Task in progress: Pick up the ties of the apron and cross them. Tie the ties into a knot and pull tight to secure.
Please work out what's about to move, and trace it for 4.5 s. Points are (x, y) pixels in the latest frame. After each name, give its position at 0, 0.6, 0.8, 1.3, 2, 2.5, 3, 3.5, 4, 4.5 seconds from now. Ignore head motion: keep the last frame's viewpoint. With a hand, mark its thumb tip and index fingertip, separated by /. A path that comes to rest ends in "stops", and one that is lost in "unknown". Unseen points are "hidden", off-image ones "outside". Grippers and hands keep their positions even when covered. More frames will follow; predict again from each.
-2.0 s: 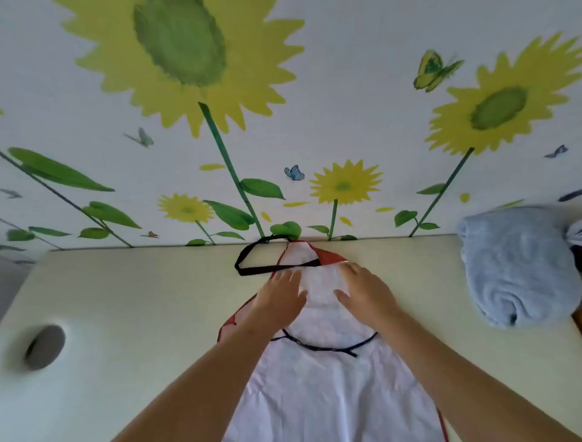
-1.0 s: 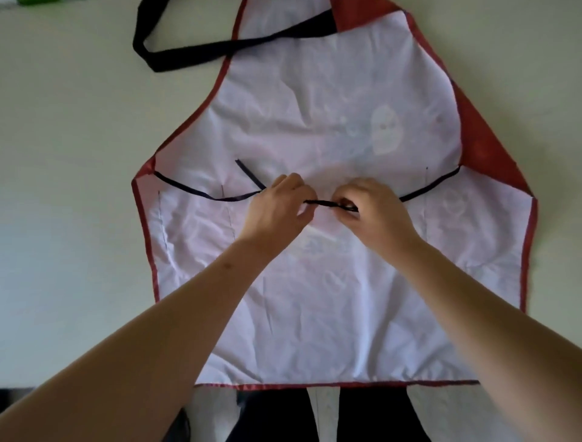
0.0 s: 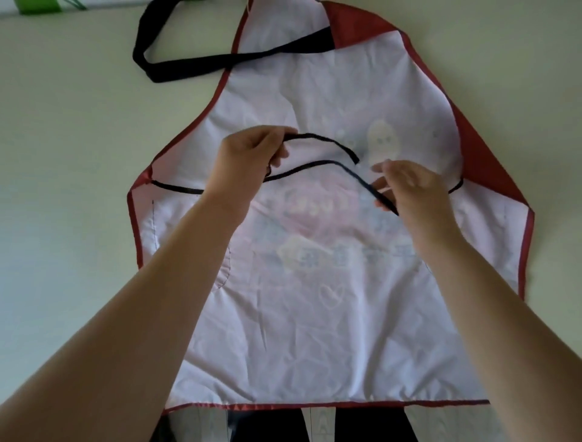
left hand: (275, 135)/(295, 135) (321, 81)/(331, 77) (329, 114)/(333, 111) (328, 141)/(323, 138) (317, 132)/(314, 141) (326, 176)/(314, 181) (308, 158)/(324, 147) (319, 157)/(325, 152) (319, 127)/(325, 131) (272, 120)/(283, 122)
right hand: (387, 165)/(375, 173) (325, 189)/(319, 193) (323, 148)/(311, 150) (322, 138)/(301, 152) (336, 139)/(303, 167) (324, 137)/(320, 137) (323, 157)/(324, 144) (324, 138)/(319, 134) (322, 147)/(311, 146) (377, 111)/(342, 112)

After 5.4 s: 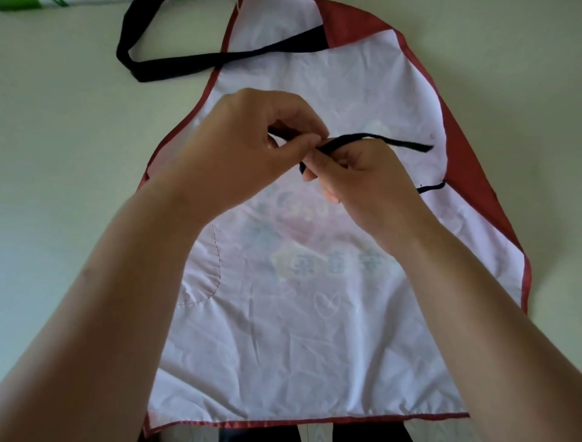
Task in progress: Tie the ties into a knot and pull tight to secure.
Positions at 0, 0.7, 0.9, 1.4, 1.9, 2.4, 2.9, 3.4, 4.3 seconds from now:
left hand: (317, 135)/(327, 134) (321, 154)/(303, 153) (312, 151)/(299, 157) (293, 132)/(292, 133) (311, 160)/(312, 150) (303, 170)/(303, 177) (309, 176)/(309, 171) (304, 165)/(312, 172) (306, 202)/(305, 222)
right hand: (305, 146)/(309, 181) (313, 157)/(300, 161) (319, 161)/(304, 145) (311, 157)/(306, 153) (316, 159)/(314, 154) (316, 170)/(316, 148) (315, 170)/(323, 139) (316, 172)/(316, 119) (311, 206)/(303, 174)

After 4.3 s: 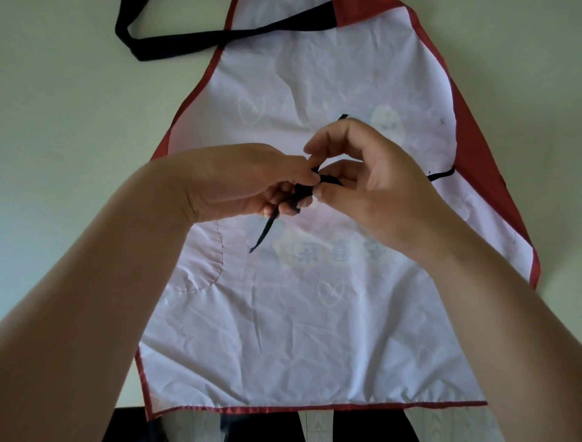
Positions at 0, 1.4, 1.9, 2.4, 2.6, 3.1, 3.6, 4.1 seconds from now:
left hand: (313, 185)/(313, 206) (315, 162)/(326, 169) (333, 159)/(345, 166) (327, 138)/(343, 144) (326, 141)/(341, 141) (314, 140)/(325, 136) (295, 133)/(303, 135) (288, 135)/(291, 138)
right hand: (319, 190)/(311, 155) (331, 170)/(336, 172) (346, 154)/(343, 144) (351, 130)/(356, 133) (350, 126)/(352, 131) (356, 146)/(364, 145) (366, 167)/(370, 165) (366, 163)/(366, 163)

